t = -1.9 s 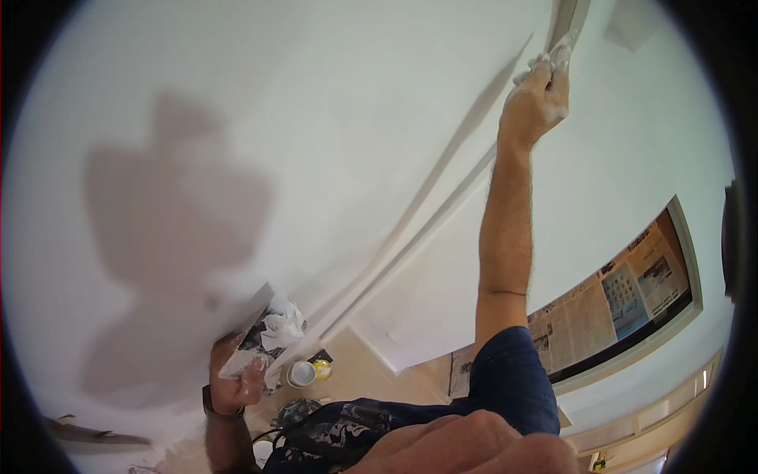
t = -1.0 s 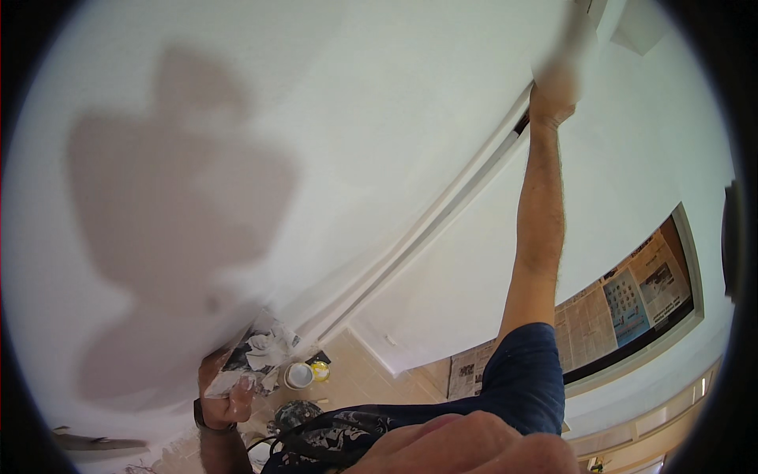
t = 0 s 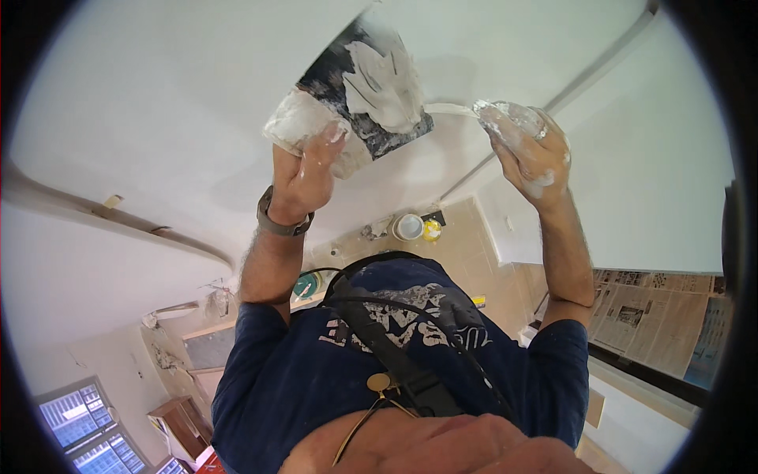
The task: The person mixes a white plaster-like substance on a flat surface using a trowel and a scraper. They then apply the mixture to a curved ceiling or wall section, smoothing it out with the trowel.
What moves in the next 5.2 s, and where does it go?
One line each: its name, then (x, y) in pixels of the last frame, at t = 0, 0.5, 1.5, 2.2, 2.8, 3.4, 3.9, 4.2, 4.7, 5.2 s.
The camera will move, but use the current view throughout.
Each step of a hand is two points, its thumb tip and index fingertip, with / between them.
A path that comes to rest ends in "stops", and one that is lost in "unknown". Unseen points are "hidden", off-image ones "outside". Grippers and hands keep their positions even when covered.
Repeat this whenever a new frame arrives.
wide metal plastering scraper: (353, 97) (370, 74) outside outside outside outside outside outside stops
narrow putty knife: (474, 113) (489, 83) (545, 42) outside hidden hidden hidden hidden hidden hidden
left hand: (328, 140)/(338, 126) (334, 117)/(340, 128) (320, 13)/outside (333, 8)/(359, 5) outside outside outside outside outside outside
right hand: (500, 130)/(488, 109) (499, 100)/(493, 78) (550, 50)/(552, 22) (541, 16)/outside unknown

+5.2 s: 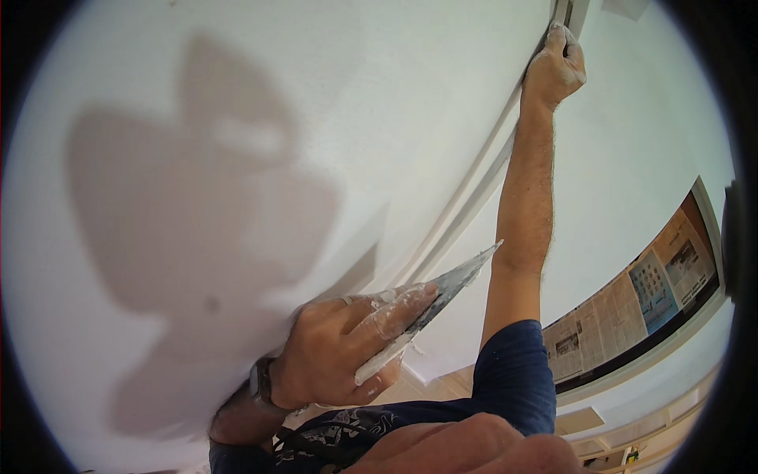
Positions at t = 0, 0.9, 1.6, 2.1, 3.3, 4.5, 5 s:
wide metal plastering scraper: (429, 308) (430, 308) (427, 309) (414, 312) (431, 303) stops
narrow putty knife: (559, 21) (564, 21) (558, 54) (549, 35) (562, 3) (559, 24) outside
left hand: (388, 345)/(417, 289) (385, 346)/(417, 292) (391, 346)/(423, 287) (379, 345)/(411, 291) (386, 341)/(422, 287) (394, 346)/(432, 281) (386, 343)/(425, 277)
right hand: (556, 31)/(554, 28) (563, 28)/(558, 25) (557, 67)/(551, 63) (549, 45)/(545, 42) (565, 13)/(557, 10) (561, 33)/(555, 32) outside

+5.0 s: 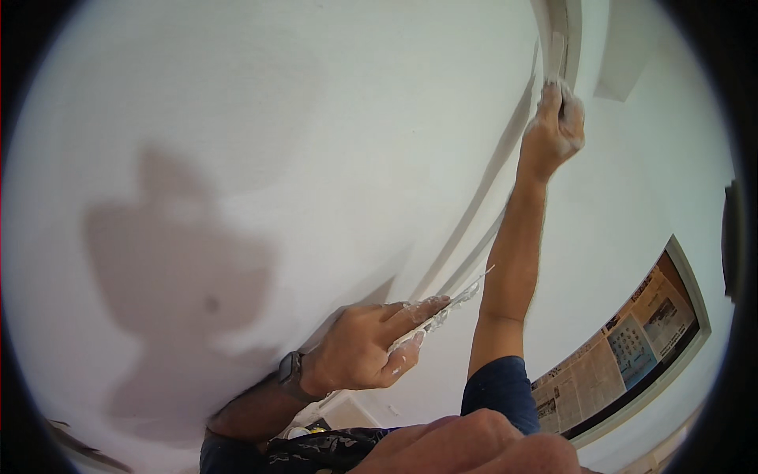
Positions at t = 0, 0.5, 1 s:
wide metal plastering scraper: (441, 313) (446, 309) (435, 291)
narrow putty knife: (553, 73) (554, 73) (553, 174)
left hand: (409, 341)/(442, 291) (415, 336)/(447, 288) (413, 325)/(428, 283)
right hand: (555, 89)/(549, 85) (556, 81)/(552, 78) (550, 183)/(547, 179)

